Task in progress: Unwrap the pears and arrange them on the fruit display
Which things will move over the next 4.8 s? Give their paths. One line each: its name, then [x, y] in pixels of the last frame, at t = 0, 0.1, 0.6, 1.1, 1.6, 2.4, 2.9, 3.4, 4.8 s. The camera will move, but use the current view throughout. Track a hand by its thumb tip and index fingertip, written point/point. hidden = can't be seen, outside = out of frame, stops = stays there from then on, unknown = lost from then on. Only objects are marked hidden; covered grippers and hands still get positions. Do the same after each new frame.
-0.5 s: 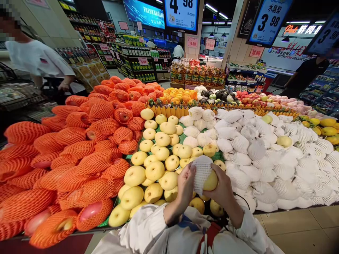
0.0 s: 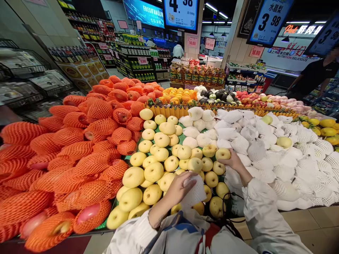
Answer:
yellow pear: [223, 155] [219, 156] [220, 156] [226, 156] [214, 153] [216, 154] stops
blemished yellow pear: [210, 150] [210, 150] [210, 150] [211, 149] [199, 144] [207, 147] stops
yellow pear: hidden hidden hidden hidden hidden hidden hidden [190, 133] [208, 142]
white foam net: hidden hidden hidden hidden hidden hidden hidden [189, 132] [208, 141]
left hand: [196, 180]/[198, 176] [197, 182]/[200, 178] [198, 182]/[198, 173] [211, 158]/[210, 147] [199, 151]/[201, 139] [203, 155]/[210, 148] [194, 140]/[191, 135] [198, 136]/[190, 127] [210, 147]/[204, 133]
right hand: [218, 160]/[224, 153] [217, 162]/[221, 153] [217, 163]/[222, 153] [221, 160]/[228, 153] [211, 158]/[215, 149] [212, 158]/[217, 148] [215, 159]/[222, 148] [214, 161]/[216, 151] [217, 146]/[214, 142]

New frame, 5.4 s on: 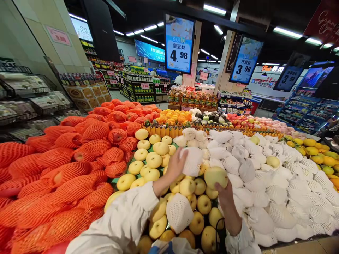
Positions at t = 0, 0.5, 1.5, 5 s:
yellow pear: [216, 177] [211, 174] [181, 150] hidden
white foam net: [192, 161] [185, 225] [209, 216] hidden
yellow pear: hidden hidden [180, 141] [169, 134]
white foam net: hidden hidden [180, 140] [169, 132]
left hand: [188, 155]/[188, 157] [183, 237]/[191, 202] [184, 155]/[183, 148] [171, 140]/[167, 126]
right hand: [213, 182]/[216, 174] [209, 177]/[209, 171] [207, 232]/[204, 201] unknown

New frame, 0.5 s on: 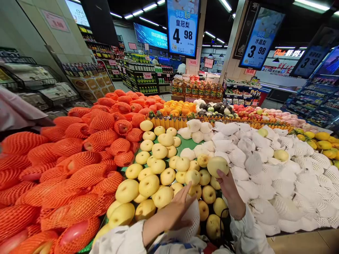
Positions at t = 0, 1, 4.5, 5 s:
yellow pear: [218, 167] [187, 142] hidden hidden
white foam net: [192, 212] [214, 205] hidden hidden
yellow pear: hidden [185, 132] [175, 125] [136, 116]
white foam net: hidden [185, 132] [174, 123] [134, 114]
left hand: [190, 223]/[198, 192] [189, 146]/[189, 140] [176, 131]/[172, 116] [144, 118]/[126, 108]
right hand: [216, 170]/[216, 163] [212, 219]/[210, 191] unknown

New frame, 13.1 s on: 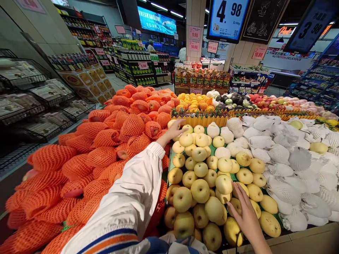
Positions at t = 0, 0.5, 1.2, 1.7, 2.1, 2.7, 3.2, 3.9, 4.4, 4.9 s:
yellow pear: [224, 184] [224, 184] [224, 184] [224, 184] [224, 184] [223, 185] [223, 185] [223, 185] [225, 180] [220, 178]
yellow pear: [214, 209] [214, 209] [214, 209] [212, 209] [219, 204] [184, 153] stops
small greenish pear: [201, 169] [201, 169] [201, 169] [201, 169] [201, 169] [201, 169] [201, 169] [201, 169] [201, 169] [188, 174]
left hand: [186, 131]/[185, 121] [179, 131]/[174, 121] [181, 130]/[185, 123] [199, 162]/[201, 149] [211, 220]/[227, 196] [188, 156]/[183, 147] [185, 150]/[182, 147] [189, 155]/[182, 151] [196, 169]/[191, 159] [191, 185]/[186, 170]
right hand: [230, 200]/[233, 183] [239, 202]/[239, 188] [220, 204]/[216, 193] [209, 224]/[208, 197] [214, 210]/[215, 192] [224, 190]/[225, 179] [225, 188]/[226, 179] [219, 189]/[225, 177] [219, 189]/[228, 171] [206, 179]/[210, 162]

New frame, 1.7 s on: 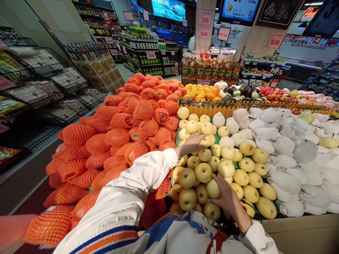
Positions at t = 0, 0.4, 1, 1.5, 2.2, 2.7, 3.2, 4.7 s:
yellow pear: [226, 168] [226, 168] [225, 168] [225, 168] [225, 169] [227, 162] [223, 161] [225, 154]
yellow pear: [213, 188] [220, 182] [190, 137] [190, 136] [190, 140] stops
small greenish pear: [205, 155] [205, 155] [205, 155] [205, 155] [205, 155] [205, 155] [193, 158] [190, 151]
left hand: [204, 147]/[206, 136] [213, 193]/[229, 175] [194, 140]/[189, 132] [191, 134]/[189, 133] [195, 140]/[188, 136] [200, 151]/[196, 143] [196, 165]/[191, 152] [186, 174]/[185, 164]
right hand: [210, 199]/[210, 178] [215, 185]/[218, 173] [225, 171]/[227, 163] [227, 170]/[229, 163] [221, 172]/[227, 162] [221, 169]/[231, 155] [210, 161]/[214, 146] [221, 143]/[231, 140]

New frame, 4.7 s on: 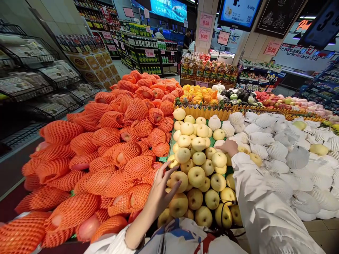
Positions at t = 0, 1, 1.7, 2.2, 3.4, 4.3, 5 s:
yellow pear: [221, 145] [232, 139] [201, 170] [206, 171] [217, 134] [217, 135] hidden
white foam net: [221, 145] [232, 139] [201, 169] [200, 171] [178, 166] hidden [171, 164]
left hand: [177, 179]/[177, 168] [184, 176]/[186, 169] [189, 168]/[197, 161] [191, 174]/[195, 171] [170, 169]/[170, 167] unknown
right hand: [217, 146]/[226, 143] [234, 129]/[240, 132] [211, 178]/[205, 178] [204, 185]/[204, 159] [217, 137]/[219, 130] [216, 126]/[214, 119] [217, 128]/[218, 117]

